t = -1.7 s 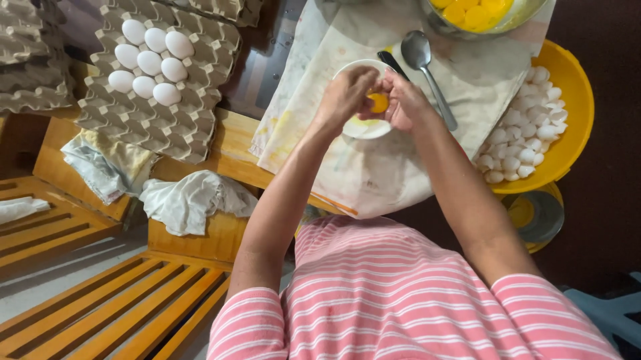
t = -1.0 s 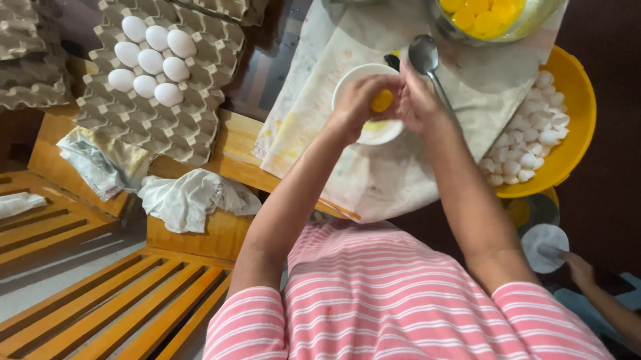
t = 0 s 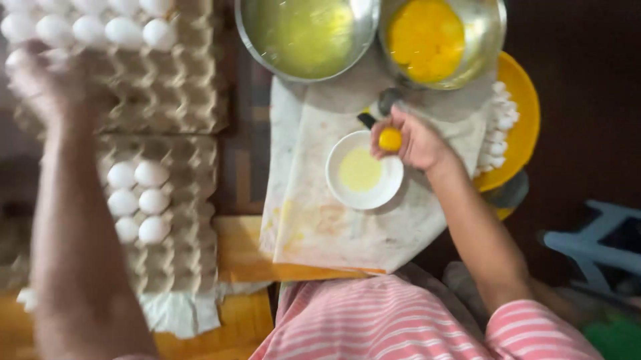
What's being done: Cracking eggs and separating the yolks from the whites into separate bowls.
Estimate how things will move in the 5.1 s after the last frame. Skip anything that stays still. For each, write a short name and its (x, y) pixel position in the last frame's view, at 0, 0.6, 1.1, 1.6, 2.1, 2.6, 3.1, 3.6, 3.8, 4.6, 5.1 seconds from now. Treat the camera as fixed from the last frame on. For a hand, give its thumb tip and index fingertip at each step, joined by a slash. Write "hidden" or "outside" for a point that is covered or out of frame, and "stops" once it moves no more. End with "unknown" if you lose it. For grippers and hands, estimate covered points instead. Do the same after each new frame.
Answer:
metal spoon: (391, 101) (391, 101) (407, 119) (419, 121) (401, 164) (420, 119) (425, 123) stops
white egg: hidden hidden (116, 79) (354, 146) (362, 148) (371, 154) (380, 164) (378, 166) (378, 166) (355, 156) (372, 163)
egg yolk: hidden hidden hidden hidden hidden hidden hidden (381, 164) (379, 159) (359, 155) (375, 160)
left hand: (71, 56)/(66, 57) (83, 47)/(45, 37) (116, 76)/(110, 65) (345, 144)/(345, 143) (352, 143)/(360, 144) (372, 153)/(367, 147) (376, 156)/(370, 145) (370, 161)/(373, 149) (367, 162)/(373, 150) (350, 159)/(354, 150) (365, 159)/(368, 156)
right hand: (396, 106)/(376, 132) (447, 1)/(444, 27) (415, 129)/(417, 125) (435, 144)/(437, 137) (428, 183)/(426, 177) (432, 132)/(436, 125) (382, 172)/(375, 157) (387, 171)/(375, 156) (389, 173)/(385, 161) (458, 132)/(444, 130) (462, 121)/(445, 109)

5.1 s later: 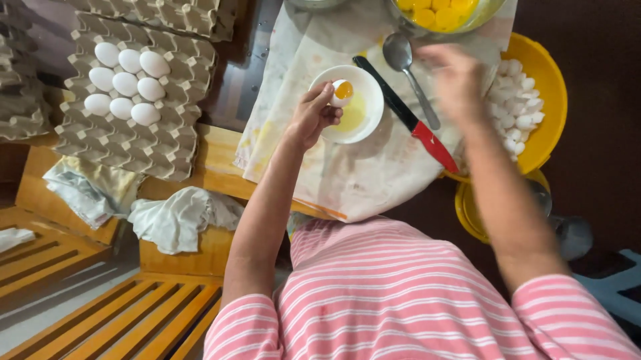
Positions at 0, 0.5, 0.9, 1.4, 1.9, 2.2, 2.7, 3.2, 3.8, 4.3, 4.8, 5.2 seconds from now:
white egg: (340, 93) (340, 91) (340, 89) (319, 84) (331, 84) (515, 65) hidden hidden hidden hidden hidden hidden
egg yolk: (344, 91) (345, 98) (348, 97) (354, 93) (353, 93) (352, 96) (352, 91) (340, 103) (334, 105) (347, 96) (350, 97) (345, 96)
left hand: (331, 84)/(339, 88) (345, 88)/(337, 76) (343, 90)/(338, 74) (324, 89)/(313, 69) (338, 97)/(332, 69) (507, 79)/(510, 50) (328, 72)/(335, 71) (340, 84)/(346, 90) (336, 87)/(342, 90) (328, 78)/(338, 75) (317, 80)/(329, 77) (336, 79)/(347, 83)
right hand: (440, 70)/(422, 51) (351, 104)/(342, 88) (353, 104)/(340, 87) (361, 103)/(346, 84) (358, 103)/(345, 80) (365, 110)/(348, 90) (359, 104)/(344, 84) (352, 90)/(329, 80) (364, 89)/(340, 77) (355, 105)/(337, 84) (362, 110)/(339, 90) (355, 103)/(334, 87)

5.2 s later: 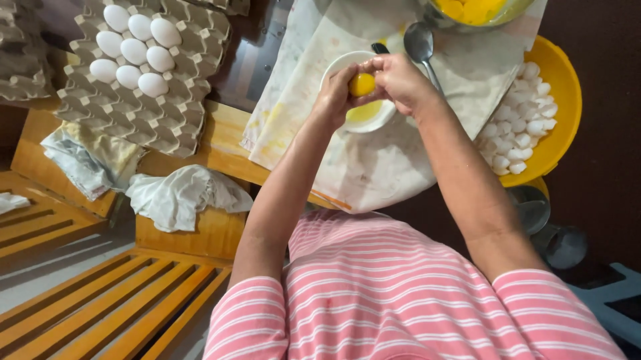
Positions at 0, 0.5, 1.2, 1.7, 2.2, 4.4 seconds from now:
small white bowl: (360, 92) (360, 92) (360, 92) (360, 92) (360, 92) (373, 93)
egg yolk: (363, 84) (353, 85) (365, 79) (358, 85) (371, 69) hidden
left hand: (355, 66)/(365, 71) (355, 66)/(364, 75) (346, 44)/(357, 49) (357, 66)/(368, 67) (367, 30)/(381, 53) unknown
right hand: (373, 92)/(353, 73) (385, 63)/(357, 53) (374, 87)/(357, 68) (378, 77)/(356, 63) (379, 31)/(358, 45) (404, 83)/(408, 80)

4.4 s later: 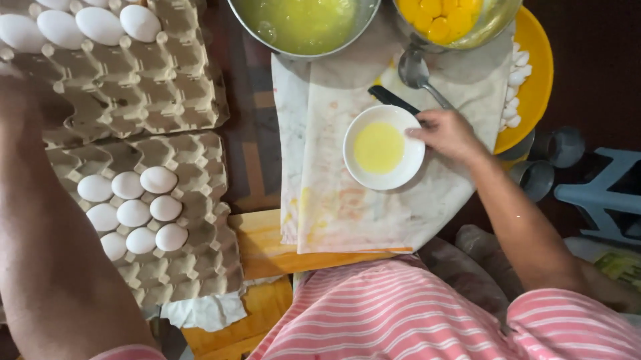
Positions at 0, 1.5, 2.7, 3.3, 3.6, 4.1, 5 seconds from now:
metal spoon: (430, 88) (430, 88) (427, 159) (445, 117) (443, 119) (450, 132) (450, 132)
small white bowl: (384, 147) (388, 43) (388, 167) stops
white egg: hidden (300, 147) (373, 140) (386, 144) (391, 147) (399, 158) (388, 158)
right hand: (413, 129)/(413, 122) (417, 42)/(413, 19) (447, 166)/(446, 161) (459, 127)/(461, 127) (431, 131)/(427, 116) (400, 170)/(390, 158) (459, 166)/(445, 155)

